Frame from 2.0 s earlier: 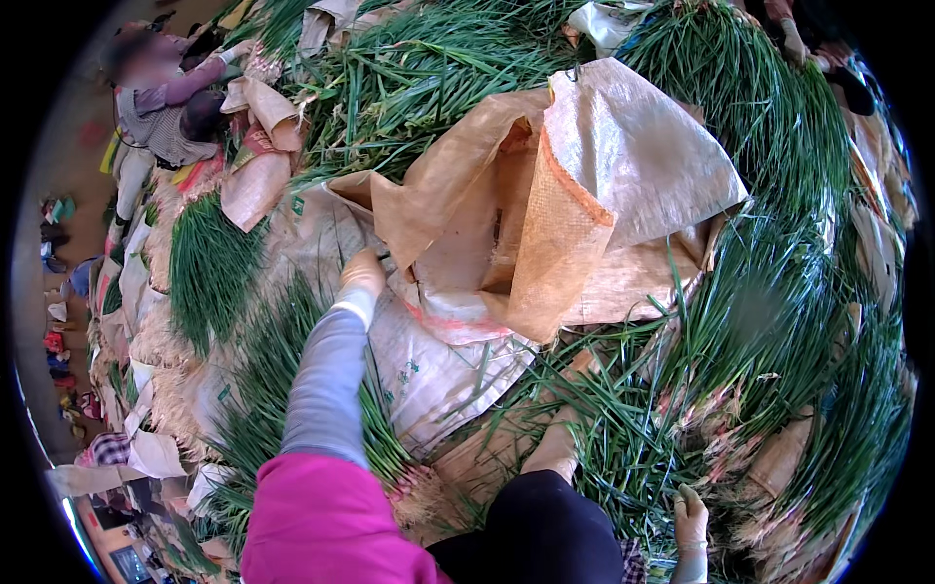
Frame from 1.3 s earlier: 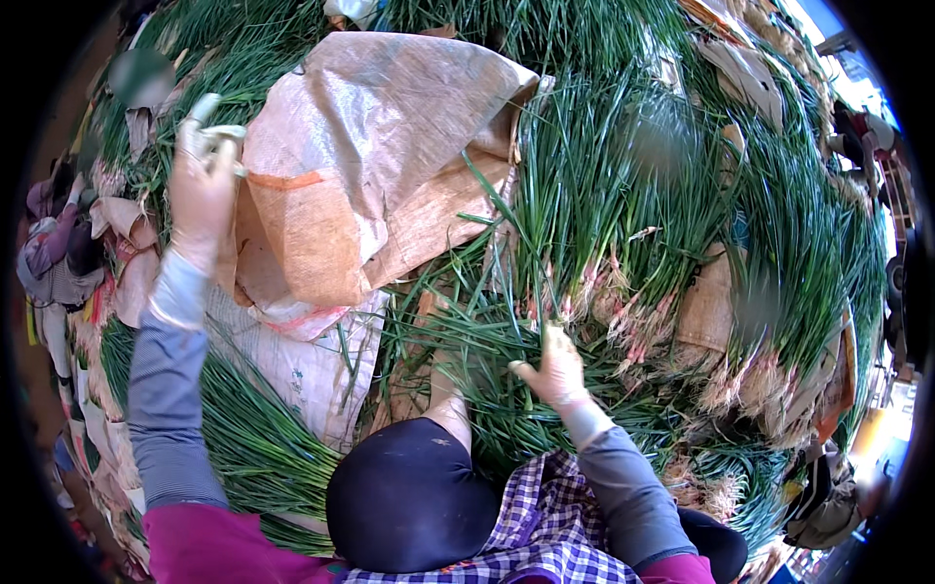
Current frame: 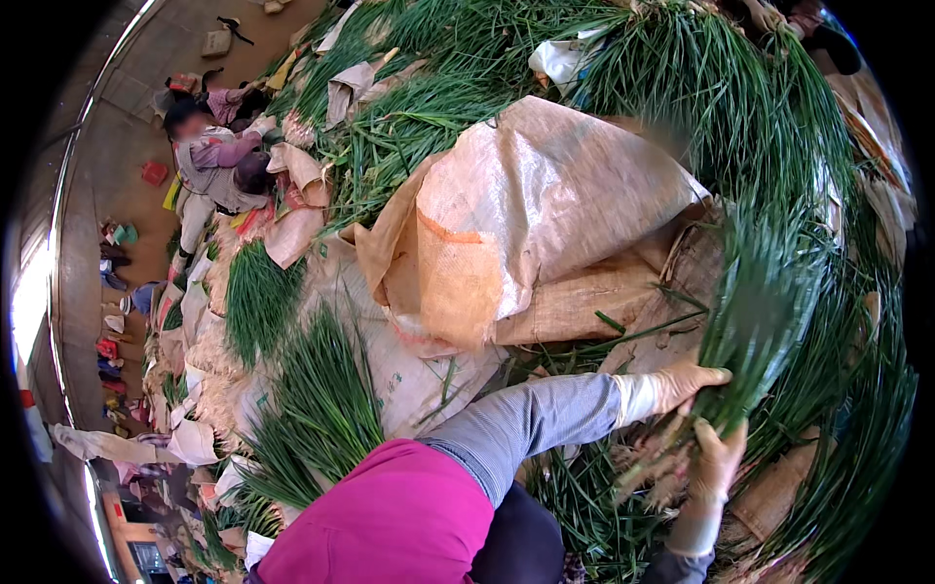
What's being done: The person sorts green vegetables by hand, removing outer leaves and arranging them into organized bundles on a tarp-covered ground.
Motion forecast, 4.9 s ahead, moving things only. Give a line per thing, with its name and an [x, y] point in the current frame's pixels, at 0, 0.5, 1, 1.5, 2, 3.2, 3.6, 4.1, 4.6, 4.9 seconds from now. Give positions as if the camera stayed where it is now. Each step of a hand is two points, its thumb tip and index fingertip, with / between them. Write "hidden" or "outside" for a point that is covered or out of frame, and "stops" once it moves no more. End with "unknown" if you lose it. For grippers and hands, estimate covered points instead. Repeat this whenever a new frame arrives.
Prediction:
loose pile of green garlic stalks: [738, 343] [763, 343] stops
bunch of green garlic with pink bulbs: hidden hidden hidden [738, 430] [702, 409] [672, 350] [653, 346] [649, 351] [630, 332] [606, 300]
left hand: [730, 378]/[739, 355] [721, 310]/[709, 284] [657, 429]/[663, 429] [664, 481]/[670, 476] [651, 441]/[651, 458] [636, 396]/[646, 404] [632, 410]/[628, 410] [615, 417]/[622, 404] [597, 392]/[603, 384] [601, 350]/[612, 341]
right hand: [704, 420]/[725, 395] [764, 515]/[779, 504] [738, 427]/[745, 428] [674, 471]/[673, 457] [710, 458]/[697, 462] [702, 386]/[744, 350] [707, 403]/[705, 400] [622, 455]/[636, 452] [631, 364]/[625, 369] [680, 333]/[680, 328]

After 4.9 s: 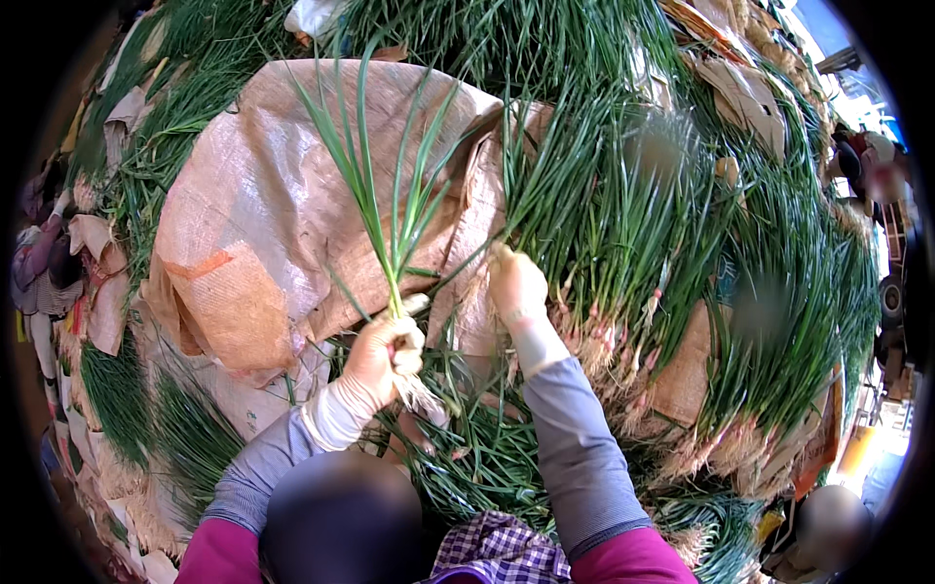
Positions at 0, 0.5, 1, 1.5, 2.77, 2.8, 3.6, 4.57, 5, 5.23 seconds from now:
bunch of green garlic with pink bulbs: [392, 263] [460, 281] [416, 272] [428, 277] [406, 281] [406, 281] [449, 283] [398, 279] [401, 279] [394, 279]
left hand: [406, 320]/[418, 303] [481, 366]/[481, 357] [428, 349]/[424, 347] [450, 364]/[449, 362] [426, 363]/[435, 360] [428, 366]/[436, 364] [464, 381]/[457, 370] [403, 374]/[399, 360] [418, 381]/[413, 360] [407, 374]/[403, 349]
right hand: [499, 259]/[498, 254] [482, 352]/[486, 330] [482, 330]/[490, 334] [517, 312]/[515, 297] [491, 335]/[480, 316] [501, 337]/[487, 325] [461, 368]/[465, 354] [487, 281]/[518, 265] [533, 285]/[550, 269] [533, 289]/[534, 281]

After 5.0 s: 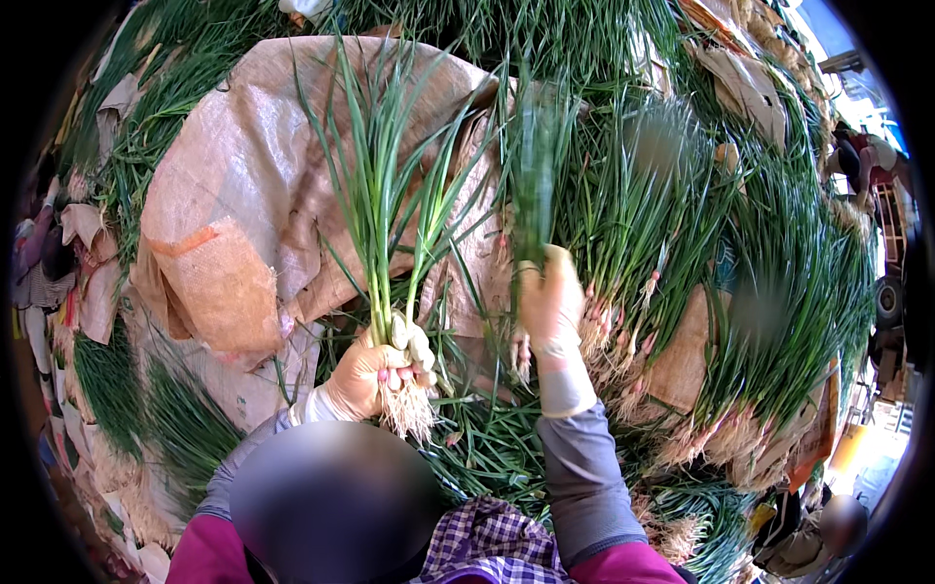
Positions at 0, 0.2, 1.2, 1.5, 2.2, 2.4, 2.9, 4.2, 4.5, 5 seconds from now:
bunch of green garlic with pink bulbs: [387, 255] [379, 255] [409, 265] [424, 267] [407, 267] [416, 269] [445, 264] [387, 258] [404, 262] [391, 256]
left hand: [404, 363]/[399, 341] [393, 355]/[389, 329] [438, 351]/[440, 344] [456, 363]/[450, 357] [421, 355]/[415, 353] [430, 359]/[425, 356] [429, 361]/[427, 340] [390, 347]/[410, 312] [408, 340]/[427, 324] [412, 356]/[414, 343]
right hand: [525, 263]/[542, 248] [525, 269]/[526, 261] [508, 304]/[513, 293] [484, 336]/[491, 331] [474, 333]/[472, 339] [450, 362]/[463, 358] [437, 318]/[446, 326] [531, 321]/[519, 313] [486, 288]/[508, 279] [533, 281]/[521, 275]

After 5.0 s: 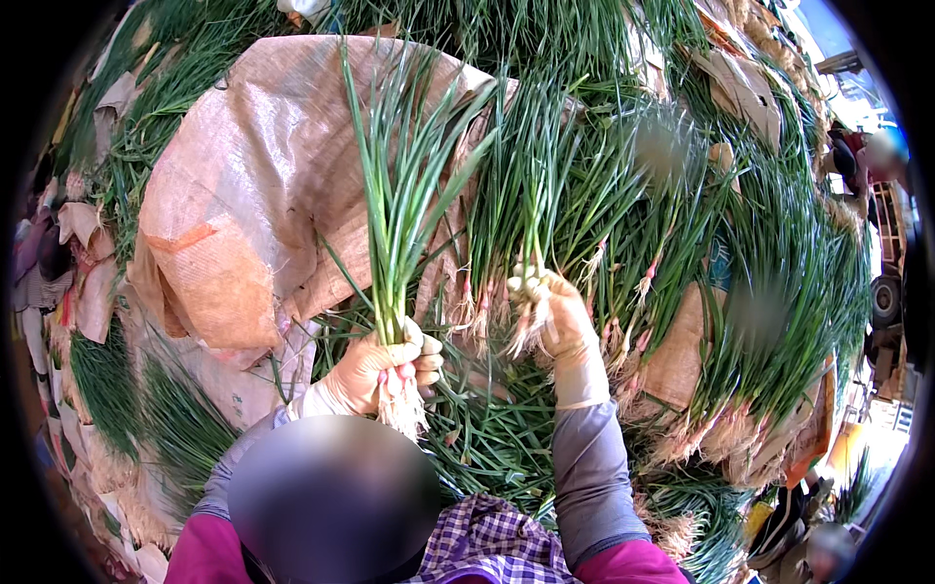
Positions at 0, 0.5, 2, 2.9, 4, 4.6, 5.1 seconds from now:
bunch of green garlic with pink bulbs: [392, 251] [456, 240] [435, 223] [464, 265] [411, 264] [473, 270] [453, 269]
left hand: [412, 350]/[414, 338] [478, 331]/[470, 335] [455, 308]/[446, 308] [476, 368]/[474, 361] [423, 343]/[440, 332] [472, 371]/[470, 367] [450, 376]/[455, 365]
right hand: [532, 278]/[520, 272] [494, 302]/[487, 293] [501, 268]/[504, 268] [472, 335]/[470, 343] [522, 320]/[521, 309] [484, 339]/[486, 344] [461, 318]/[455, 321]

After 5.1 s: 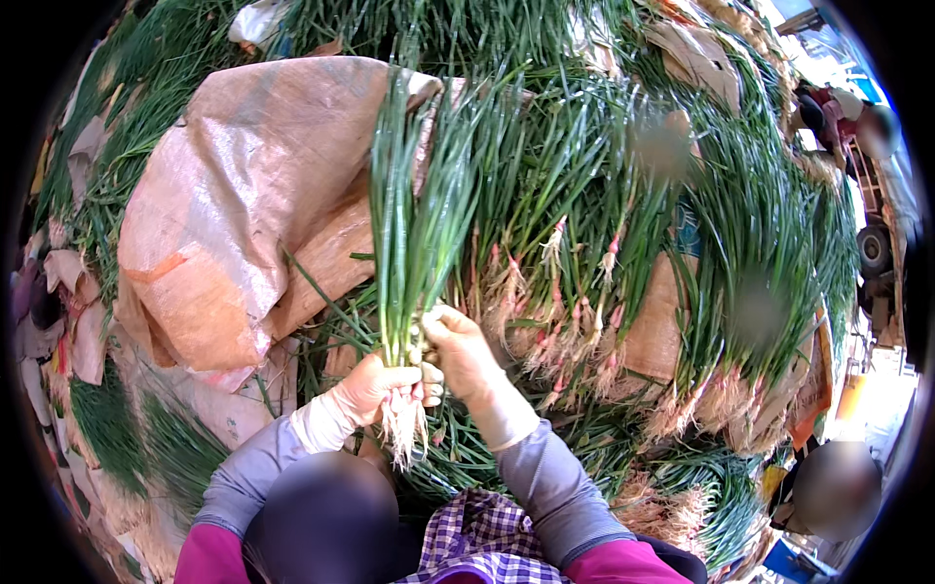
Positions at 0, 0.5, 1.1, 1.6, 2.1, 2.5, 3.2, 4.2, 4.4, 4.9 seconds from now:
bunch of green garlic with pink bulbs: [409, 270] [367, 256] [426, 272] [409, 276] [403, 273] [353, 274] [414, 270] [419, 282] [432, 275] [400, 278]
left hand: [419, 374]/[424, 363] [404, 351]/[406, 329] [452, 371]/[455, 373] [431, 372]/[432, 374] [421, 375]/[417, 370] [385, 366]/[381, 349] [441, 370]/[443, 365] [441, 379]/[436, 380] [441, 383]/[437, 380] [421, 369]/[424, 374]
right hand: [423, 316]/[418, 320] [566, 257]/[563, 265] [464, 358]/[455, 355] [433, 349]/[434, 353] [417, 322]/[424, 328] [472, 337]/[485, 337] [452, 356]/[447, 356] [495, 307]/[490, 321] [450, 322]/[462, 322] [469, 418]/[479, 416]

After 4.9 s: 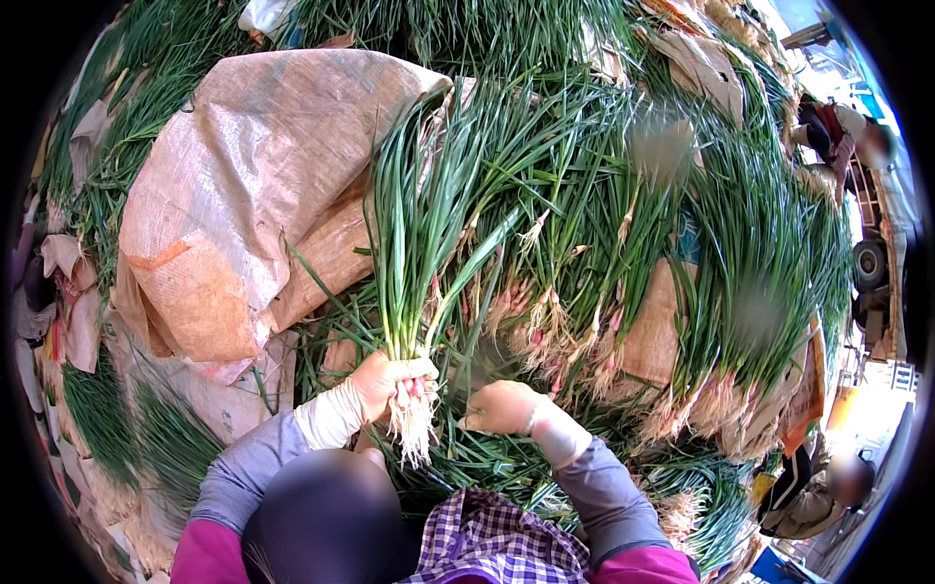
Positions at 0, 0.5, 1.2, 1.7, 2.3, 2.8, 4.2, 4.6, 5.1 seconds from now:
bunch of green garlic with pink bulbs: [409, 274] [375, 267] [387, 281] [394, 288] [407, 301] [411, 293] [389, 287] [217, 250] [285, 262]
left hand: [426, 366]/[429, 371] [421, 369]/[421, 349] [403, 368]/[408, 352] [425, 385]/[436, 355] [419, 397]/[426, 387] [403, 388]/[421, 372] [357, 383]/[384, 370] [218, 411]/[242, 384] [294, 383]/[302, 351]
right hand: [471, 417]/[480, 415] [564, 282]/[562, 285] [551, 295]/[552, 298] [556, 302]/[558, 301] [461, 326]/[473, 324] [427, 386]/[421, 375] [395, 388]/[378, 369] [493, 241]/[497, 248] [543, 253]/[539, 247]

